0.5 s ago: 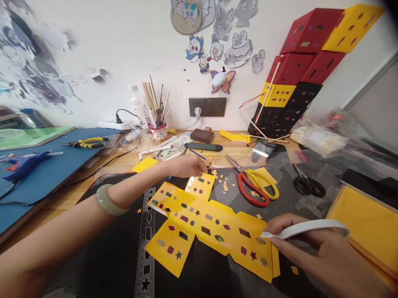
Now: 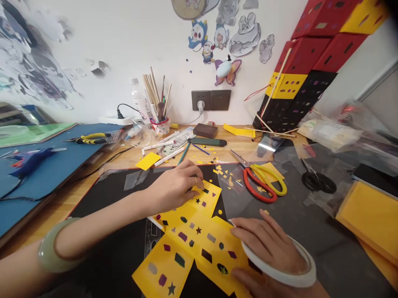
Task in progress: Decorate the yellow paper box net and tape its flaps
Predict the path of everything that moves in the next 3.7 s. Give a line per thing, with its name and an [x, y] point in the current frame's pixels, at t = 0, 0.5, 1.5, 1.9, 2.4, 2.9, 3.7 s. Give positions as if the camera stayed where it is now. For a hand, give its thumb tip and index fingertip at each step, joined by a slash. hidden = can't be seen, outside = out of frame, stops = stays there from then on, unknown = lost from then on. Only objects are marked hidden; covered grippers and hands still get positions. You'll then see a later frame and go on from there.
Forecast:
yellow paper box net: [198, 236] [197, 223] [206, 209] [208, 206] [205, 205] stops
white double-sided tape roll: [280, 261] [277, 247] [265, 214] [289, 221] [254, 207] [259, 206] [283, 210]
left hand: [200, 190]/[203, 190] [198, 184]/[200, 185] [213, 217]/[209, 217] [215, 217]/[212, 217] [211, 214]/[213, 218] [229, 215]/[228, 216] [237, 203]/[239, 202]
right hand: [239, 259]/[233, 235] [235, 238]/[230, 219] [230, 217]/[231, 194] [245, 210]/[239, 203] [230, 214]/[225, 217] [228, 214]/[228, 214] [240, 213]/[236, 212]

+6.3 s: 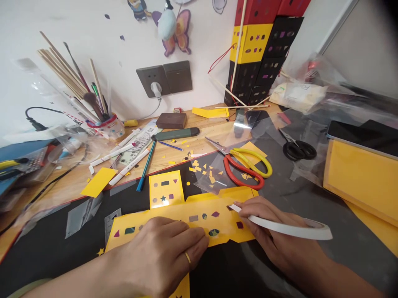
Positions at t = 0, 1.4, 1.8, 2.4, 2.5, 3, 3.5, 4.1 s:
yellow paper box net: [187, 222] [185, 228] [184, 229] [182, 232] [183, 234] [186, 223] stops
white double-sided tape roll: [290, 227] [290, 222] [295, 236] [303, 256] [299, 270] [284, 240] [270, 237] [251, 241]
left hand: [199, 252]/[211, 243] [107, 191]/[116, 172] unknown
right hand: [251, 217]/[240, 218] [245, 221]/[241, 219] [246, 227]/[244, 230] [242, 244]/[240, 242] [238, 250]/[234, 247] [232, 226]/[229, 220] [227, 224]/[223, 216] [209, 230]/[204, 234]

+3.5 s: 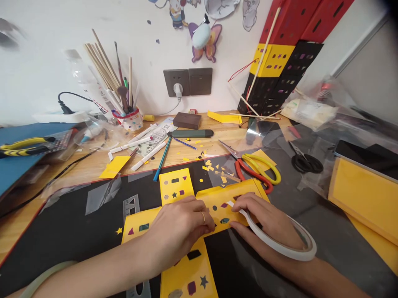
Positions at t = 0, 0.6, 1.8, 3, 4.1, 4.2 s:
white double-sided tape roll: [280, 235] [262, 236] [265, 247] [295, 242] stops
left hand: [207, 223]/[211, 231] [205, 224]/[209, 229] [206, 235]/[202, 236] [205, 233]/[208, 236] [220, 233]/[232, 223] [222, 235]/[230, 226]
right hand: [238, 220]/[236, 213] [221, 224]/[218, 227] [224, 229]/[219, 231] [247, 219]/[249, 230] stops

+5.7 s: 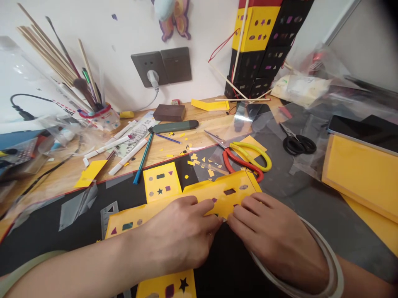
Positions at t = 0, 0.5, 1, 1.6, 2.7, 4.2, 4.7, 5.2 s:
white double-sided tape roll: [298, 258] [306, 258] [337, 249] [319, 230] [307, 244] [323, 221] [324, 223] [328, 219]
left hand: [214, 234]/[204, 240] [214, 233]/[206, 239] [224, 227]/[225, 225] [231, 228]/[233, 221] [221, 223]/[218, 221] [225, 227]/[218, 230] [227, 227]/[220, 230] [232, 228]/[219, 232]
right hand: [232, 224]/[233, 229] [252, 240]/[235, 234] [262, 222]/[259, 205] [256, 204]/[252, 193] [242, 213]/[244, 225] [264, 208]/[267, 219] [267, 204]/[271, 215] [270, 201]/[275, 209]

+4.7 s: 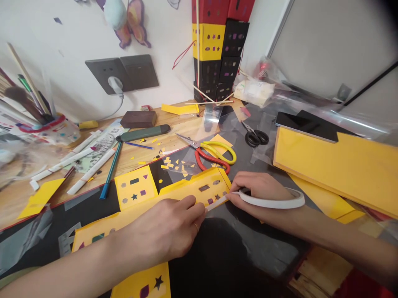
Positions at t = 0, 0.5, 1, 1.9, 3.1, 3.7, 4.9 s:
white double-sided tape roll: [272, 198] [275, 193] [275, 200] [286, 213] [281, 206] [283, 205] [340, 205]
left hand: [200, 220]/[195, 225] [202, 220]/[195, 226] [202, 220]/[196, 226] [204, 215]/[200, 223] [220, 208]/[223, 205] [223, 209]/[222, 211] [219, 203]/[231, 197]
right hand: [232, 192]/[237, 200] [235, 189]/[239, 195] [237, 192]/[240, 198] [240, 194]/[241, 200] [239, 193]/[239, 198] [240, 192]/[240, 200] [275, 181]/[263, 169]

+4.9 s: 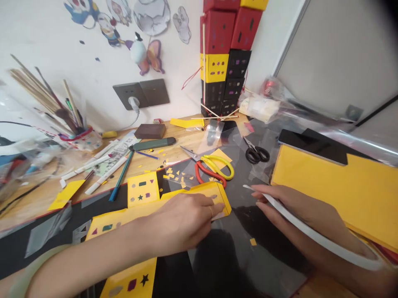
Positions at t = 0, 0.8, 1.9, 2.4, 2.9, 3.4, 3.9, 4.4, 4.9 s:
yellow paper box net: [159, 215] [151, 240] [143, 218] [190, 210] stops
white double-sided tape roll: [323, 236] [264, 220] [356, 255] [354, 279] [256, 275] [242, 263] [216, 232] [216, 238] [221, 256]
left hand: [208, 218]/[222, 213] [54, 288]/[67, 295] [98, 161]/[112, 160] [168, 162]/[170, 163] [170, 251]/[169, 245] [163, 252]/[170, 253] [160, 262]/[167, 260] [154, 267]/[163, 268] [159, 266]/[171, 257]
right hand: [263, 202]/[253, 189] [225, 209]/[213, 197] [268, 215]/[263, 179] [274, 234]/[271, 199] [212, 247]/[191, 235] [211, 238]/[188, 229] [183, 232]/[178, 246] [185, 235]/[182, 248] [184, 237]/[183, 249]

